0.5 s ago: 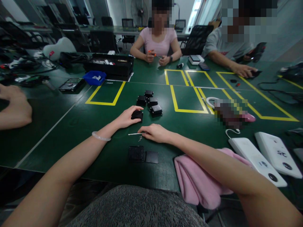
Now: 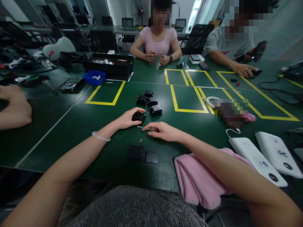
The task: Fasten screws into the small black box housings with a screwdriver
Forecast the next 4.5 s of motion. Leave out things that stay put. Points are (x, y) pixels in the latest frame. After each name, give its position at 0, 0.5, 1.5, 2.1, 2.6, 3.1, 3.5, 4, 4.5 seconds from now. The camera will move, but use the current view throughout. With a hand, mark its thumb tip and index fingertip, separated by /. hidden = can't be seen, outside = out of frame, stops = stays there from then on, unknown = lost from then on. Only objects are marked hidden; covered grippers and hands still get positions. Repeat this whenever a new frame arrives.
small thin screwdriver: (149, 129) (160, 113) (159, 111) (162, 111) (159, 117) stops
right hand: (147, 134)/(142, 132) (157, 114)/(155, 117) (161, 112)/(160, 112) (163, 110)/(165, 111) (157, 115)/(160, 116) (155, 116)/(159, 117) (162, 110)/(166, 113) (159, 113)/(163, 115) (159, 113)/(163, 116)

